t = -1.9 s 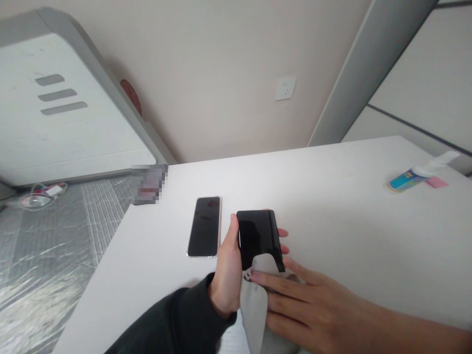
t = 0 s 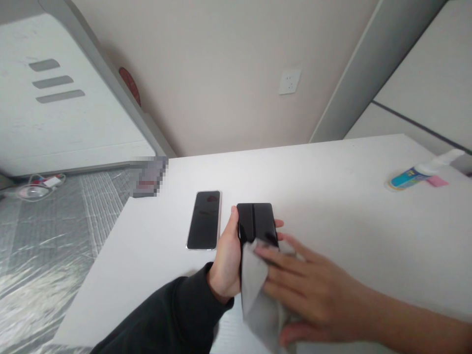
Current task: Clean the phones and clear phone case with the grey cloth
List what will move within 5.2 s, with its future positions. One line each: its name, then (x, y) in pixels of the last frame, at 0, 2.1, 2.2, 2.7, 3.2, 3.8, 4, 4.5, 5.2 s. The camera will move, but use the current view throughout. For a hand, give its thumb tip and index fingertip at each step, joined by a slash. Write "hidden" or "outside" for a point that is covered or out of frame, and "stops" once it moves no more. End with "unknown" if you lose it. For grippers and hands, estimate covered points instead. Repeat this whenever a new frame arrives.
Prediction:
white Oppo phone: (258, 251) hidden (263, 253) (282, 275) (274, 293) (278, 262) (282, 258) (276, 242) (275, 242)
grey cloth: (265, 295) (263, 295) (257, 280) (272, 277) (287, 276) (295, 237) (276, 267) (281, 243) (288, 220)
right hand: (276, 336)/(259, 283) (276, 298)/(253, 258) (274, 309)/(251, 262) (272, 346)/(249, 260) (288, 277)/(278, 264) (312, 240)/(294, 244) (301, 274)/(273, 272) (305, 254)/(271, 241) (304, 245)/(273, 229)

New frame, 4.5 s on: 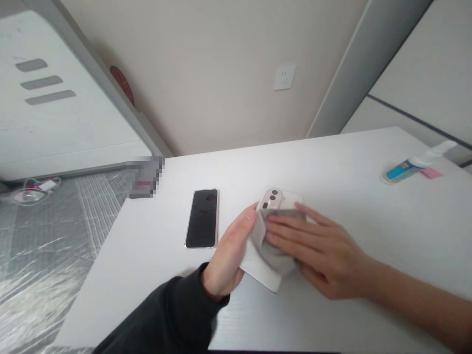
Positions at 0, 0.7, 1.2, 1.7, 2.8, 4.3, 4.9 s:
white Oppo phone: (272, 239) (271, 238) (274, 246) (270, 242) (271, 247) (278, 262) (288, 261)
grey cloth: (278, 239) (287, 216) (280, 219) (280, 210) (277, 217) (295, 236) (303, 224)
left hand: (258, 209)/(273, 205) (266, 211)/(273, 201) (276, 220)/(278, 206) (267, 214)/(268, 200) (265, 214)/(274, 211) (287, 237)/(286, 227) (293, 246)/(296, 238)
right hand: (301, 250)/(268, 238) (301, 240)/(270, 226) (303, 234)/(266, 216) (306, 229)/(275, 199) (280, 244)/(266, 214) (282, 224)/(282, 218) (296, 203)/(292, 207)

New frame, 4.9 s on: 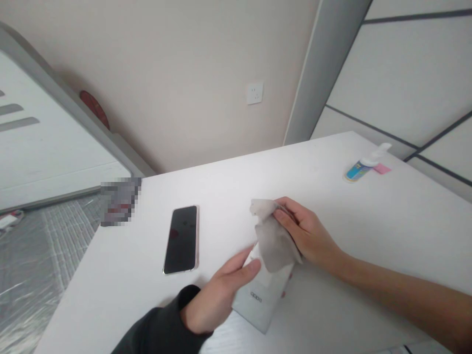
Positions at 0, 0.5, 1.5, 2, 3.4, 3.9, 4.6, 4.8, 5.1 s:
white Oppo phone: (267, 275) (240, 244) (247, 241) (245, 252) stops
grey cloth: (275, 236) (305, 181) (303, 209) (335, 250) stops
lilac phone: (181, 239) (181, 239) (181, 239) (185, 238) (216, 266) (215, 266) (214, 268) (208, 250) (205, 247)
clear phone case: (181, 239) (181, 239) (181, 239) (185, 238) (216, 265) (216, 265) (216, 267) (209, 249) (206, 246)
left hand: (266, 260)/(274, 249) (224, 233)/(247, 226) (266, 243)/(237, 217) (192, 245)/(172, 224) (206, 275)/(217, 242) (204, 278)/(215, 245) (207, 283)/(215, 239) (205, 268)/(204, 224) (203, 262)/(200, 218)
right hand: (269, 214)/(268, 218) (295, 169)/(291, 166) (285, 193)/(281, 192) (322, 224)/(311, 208) (248, 252)/(231, 257) (247, 253)/(229, 265) (236, 250)/(216, 250) (229, 239)/(213, 234) (228, 261)/(207, 239)

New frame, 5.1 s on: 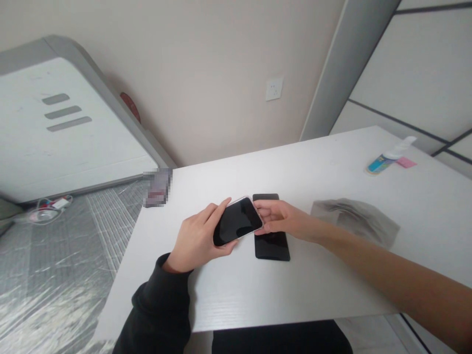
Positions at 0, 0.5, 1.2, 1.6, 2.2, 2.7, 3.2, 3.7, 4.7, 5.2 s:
grey cloth: (357, 222) (357, 222) (357, 222) (357, 222) (357, 222) (357, 222) (357, 222) (356, 219) (233, 233) (243, 209)
lilac phone: (237, 221) (239, 223) (238, 222) (233, 220) (237, 218) (177, 212) (198, 209) (211, 192) (227, 208) (235, 222)
clear phone case: (237, 221) (239, 223) (239, 222) (245, 226) (245, 222) (237, 217) (228, 230) stops
left hand: (232, 236)/(232, 199) (233, 234)/(232, 201) (234, 242)/(233, 201) (242, 244)/(238, 199) (242, 234)/(237, 196) (196, 223)/(181, 186) (207, 201)/(204, 189) (209, 191)/(216, 177) (224, 197)/(251, 200) (226, 195)/(252, 199)
right hand: (258, 233)/(239, 215) (261, 234)/(245, 221) (262, 238)/(245, 221) (256, 215)/(245, 212) (253, 207)/(249, 195) (249, 194)/(244, 191) (291, 178)/(282, 178) (350, 207)/(354, 205) (242, 278)/(223, 232) (247, 269)/(232, 216)

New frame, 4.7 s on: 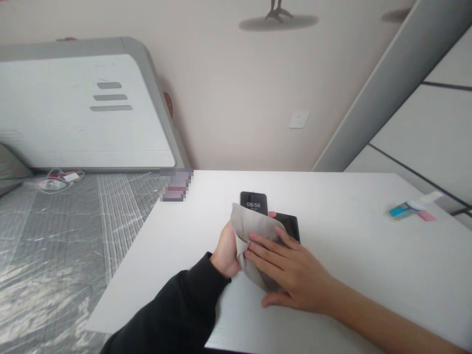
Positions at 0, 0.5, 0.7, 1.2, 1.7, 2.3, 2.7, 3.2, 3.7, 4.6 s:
grey cloth: (258, 244) (274, 222) (260, 243) (265, 236) (270, 234) (264, 248) (255, 249) (257, 248) (251, 249) (252, 243)
lilac phone: (254, 218) (258, 234) (262, 226) (259, 231) (260, 234) (262, 230) (242, 218) (259, 223) (250, 223) (259, 224)
left hand: (251, 207)/(275, 215) (253, 205)/(276, 214) (255, 210)/(280, 220) (246, 208)/(277, 215) (255, 214)/(274, 215) (258, 216)/(275, 219) (231, 202)/(259, 205) (246, 211)/(277, 219) (238, 207)/(264, 211) (242, 206)/(276, 213)
right hand: (257, 293)/(244, 241) (265, 285)/(256, 227) (260, 298)/(247, 239) (257, 305)/(252, 234) (256, 283)/(252, 228) (259, 297)/(249, 236) (260, 317)/(246, 250) (255, 321)/(245, 240) (253, 340)/(241, 249) (259, 325)/(245, 247)

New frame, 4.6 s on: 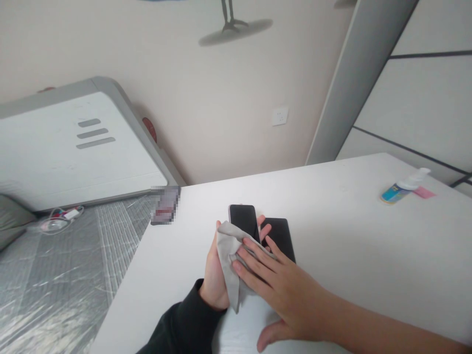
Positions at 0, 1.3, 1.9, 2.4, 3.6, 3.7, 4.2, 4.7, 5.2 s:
grey cloth: (237, 261) (301, 230) (285, 266) (296, 232) (257, 263) (258, 263) (265, 274) (262, 285) (267, 258)
lilac phone: (245, 237) (276, 228) (241, 246) (232, 244) (243, 240) (245, 240) (252, 238) (255, 240) (252, 235)
left hand: (225, 221)/(262, 222) (256, 232)/(233, 205) (217, 219)/(232, 207) (209, 217)/(229, 206) (217, 217)/(244, 205) (222, 219)/(249, 208) (231, 222)/(259, 215) (238, 226)/(267, 222) (243, 228)/(271, 222)
right hand: (255, 353)/(231, 265) (276, 226)/(274, 218) (271, 239)/(255, 246) (287, 244)/(268, 221) (263, 284)/(244, 265) (261, 280)/(241, 267) (267, 266)/(262, 265) (265, 285)/(246, 274) (252, 340)/(247, 243)

